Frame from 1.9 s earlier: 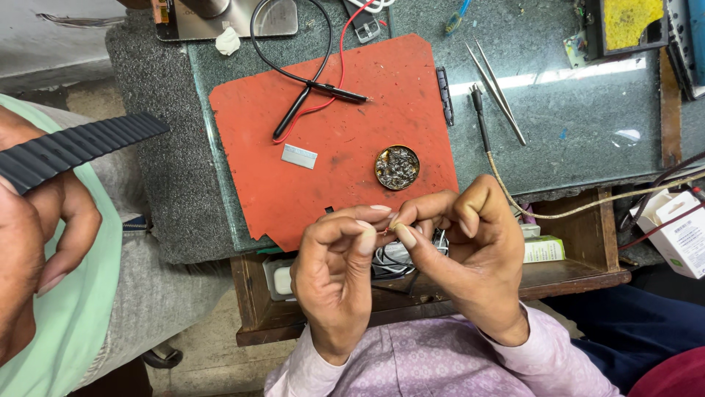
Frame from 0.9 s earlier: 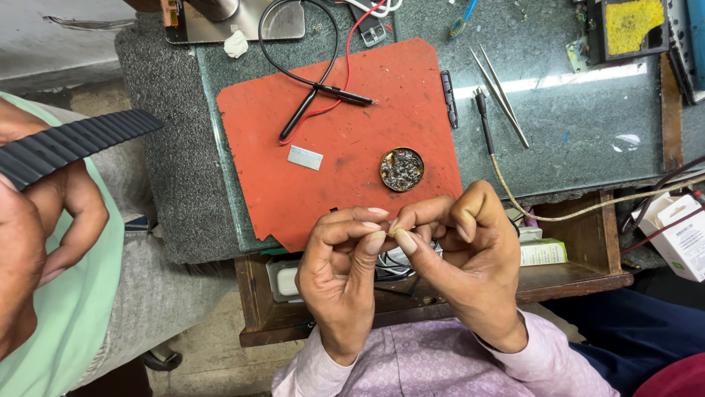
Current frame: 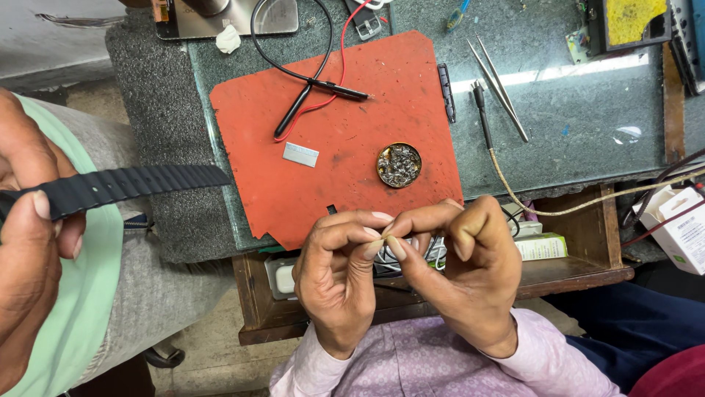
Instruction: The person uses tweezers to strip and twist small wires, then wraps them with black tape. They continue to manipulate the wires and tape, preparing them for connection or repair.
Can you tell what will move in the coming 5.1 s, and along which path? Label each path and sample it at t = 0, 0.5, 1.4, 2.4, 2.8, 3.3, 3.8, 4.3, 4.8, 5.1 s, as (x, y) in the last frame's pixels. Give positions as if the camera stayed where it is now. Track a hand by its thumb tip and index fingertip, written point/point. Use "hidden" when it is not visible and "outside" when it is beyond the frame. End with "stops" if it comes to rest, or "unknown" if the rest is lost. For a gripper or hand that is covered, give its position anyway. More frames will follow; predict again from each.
red earphone wire with black earbud: (384, 235) (380, 240) (389, 257) (400, 245) (396, 240) (385, 235) (255, 339) (239, 324) (226, 340) (230, 338)
small silver razor blade: (300, 154) (300, 154) (300, 154) (300, 154) (300, 154) (300, 154) (300, 154) (292, 151) (246, 298) (237, 300)
left hand: (374, 238)/(368, 234) (365, 236)/(361, 239) (379, 251)/(380, 260) (364, 243)/(370, 233) (404, 264)/(388, 211) (387, 252)/(368, 219) (272, 331)/(261, 315) (222, 305)/(219, 294) (208, 314)/(210, 299) (212, 311)/(217, 298)
right hand: (401, 244)/(457, 246) (406, 240)/(461, 248) (403, 254)/(444, 241) (414, 234)/(461, 229) (411, 239)/(461, 230) (458, 197)/(490, 189) (431, 138)/(432, 131) (313, 167)/(302, 162) (259, 282)/(231, 300) (258, 293)/(222, 308)

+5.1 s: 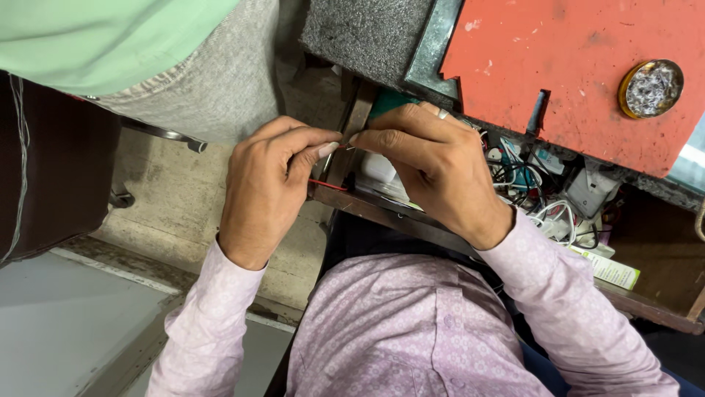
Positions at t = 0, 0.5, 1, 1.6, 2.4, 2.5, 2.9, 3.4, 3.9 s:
red earphone wire with black earbud: (322, 183) (319, 187) (314, 186) (312, 186) (314, 188) (315, 188) (428, 166) (609, 75) (687, 50)
small silver razor blade: (349, 147) (342, 153) (337, 150) (339, 150) (336, 148) (343, 146) outside outside outside
left hand: (321, 140)/(334, 130) (317, 148)/(330, 136) (318, 140)/(331, 131) (318, 137)/(327, 132) (319, 137)/(327, 131) (320, 138)/(327, 128) (411, 173)/(415, 154) (594, 91)/(600, 65) (666, 61)/(674, 39)
right hand: (393, 150)/(358, 138) (381, 151)/(351, 147) (378, 151)/(348, 146) (384, 151)/(351, 148) (370, 149)/(345, 142) (379, 146)/(357, 136) outside (678, 83)/(665, 52) outside

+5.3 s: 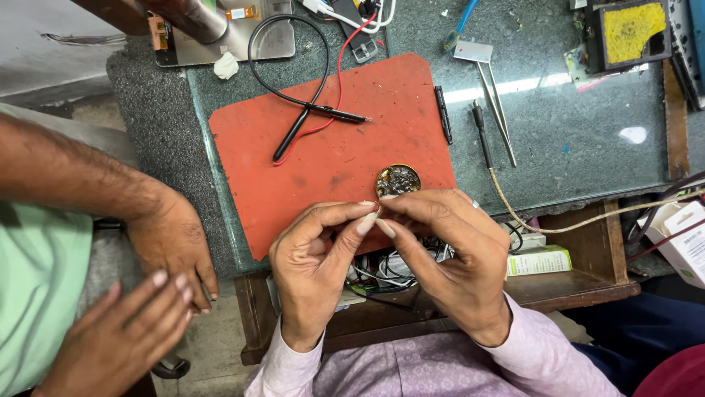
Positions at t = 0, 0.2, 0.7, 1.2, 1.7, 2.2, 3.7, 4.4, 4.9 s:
red earphone wire with black earbud: (377, 211) (380, 209) (365, 211) (370, 208) (383, 206) (382, 208) (378, 229) stops
left hand: (365, 223)/(366, 207) (370, 225)/(369, 210) (354, 219)/(361, 203) (359, 217)/(361, 198) (375, 216)/(370, 201) (376, 222)/(370, 206) (369, 240)/(351, 208) (376, 239)/(356, 195) (374, 239)/(360, 197)
right hand: (388, 225)/(395, 201) (393, 219)/(397, 203) (453, 190)/(462, 154) (411, 211)/(417, 191) (390, 220)/(405, 189) (390, 218)/(396, 194) (428, 183)/(432, 189) (397, 226)/(393, 203) (406, 223)/(401, 198)

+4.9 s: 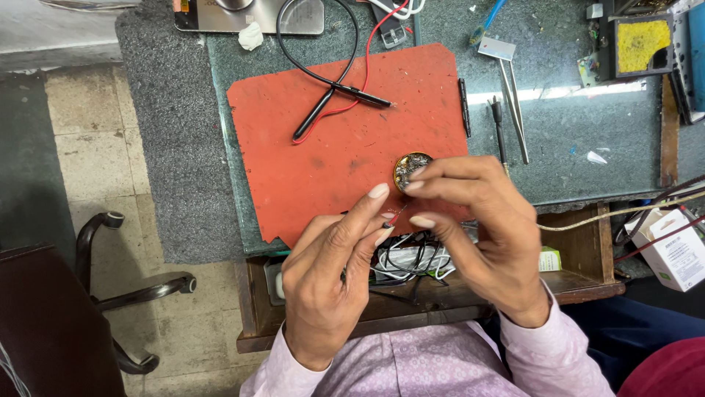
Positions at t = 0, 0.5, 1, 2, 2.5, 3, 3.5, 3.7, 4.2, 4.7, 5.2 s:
red earphone wire with black earbud: (391, 222) (404, 224) (403, 223) (384, 256) (378, 262) (376, 259) (390, 264) (386, 258) (388, 258) (386, 256) (384, 245)
left hand: (384, 230)/(377, 186) (390, 233)/(391, 186) (390, 237)/(389, 207) (366, 266)/(368, 251) (364, 265)/(357, 249) (364, 266)/(362, 248) (379, 273)/(377, 256) (377, 267)/(373, 254) (378, 267)/(374, 255) (376, 263)/(369, 252) (375, 258)/(368, 240)
right hand: (418, 216)/(419, 190) (422, 219)/(427, 206) (428, 210)/(427, 209) (427, 233)/(422, 231) (422, 246)/(418, 234) (424, 248)/(418, 236) (428, 242)/(425, 234) (428, 234)/(437, 226) (406, 255)/(435, 241) (409, 253)/(425, 258) (399, 255)/(413, 224)

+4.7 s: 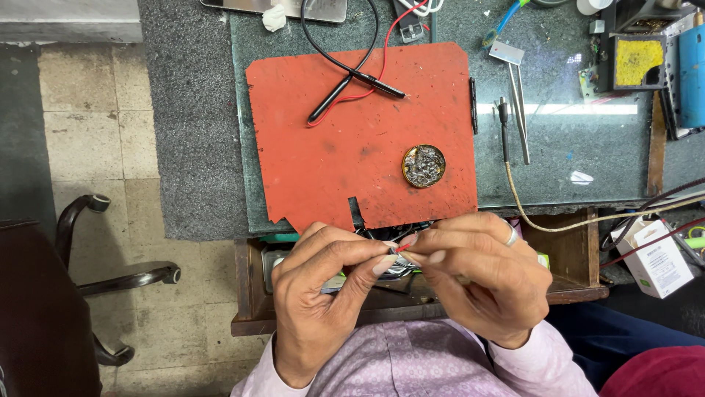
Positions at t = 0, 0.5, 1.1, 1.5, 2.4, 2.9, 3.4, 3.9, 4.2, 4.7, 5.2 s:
red earphone wire with black earbud: (399, 250) (398, 239) (398, 235) (391, 234) (386, 234) (395, 236) (398, 238) (399, 239) (400, 238) (404, 240) (408, 244)
left hand: (389, 258)/(383, 246) (387, 252)/(383, 233) (385, 249)/(379, 229) (385, 243)/(377, 226) (380, 246)/(373, 228) (374, 258)/(379, 236) (380, 258)/(381, 238) (389, 256)/(384, 236) (390, 251)/(383, 233) (395, 248)/(385, 234) (401, 252)/(390, 237)
right hand: (420, 249)/(441, 255) (411, 251)/(433, 220) (403, 263)/(398, 242) (419, 255)/(436, 231) (412, 267)/(426, 242) (415, 265)/(431, 236) (413, 271)/(429, 246) (404, 274)/(418, 242) (413, 270)/(423, 238) (444, 224)/(463, 203) (433, 232)/(451, 209)

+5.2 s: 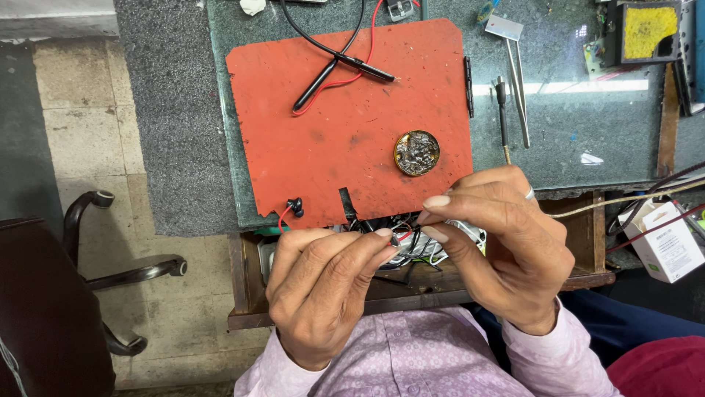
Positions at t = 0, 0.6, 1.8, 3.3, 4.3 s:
left hand: (394, 245)/(380, 231) (391, 242)/(384, 225) (396, 247)/(392, 225) (389, 242)/(384, 227) (397, 241)/(386, 202)
right hand: (426, 224)/(442, 199) (427, 236)/(455, 204) (441, 237)/(446, 214) (440, 216)/(447, 191) (419, 223)/(425, 214)

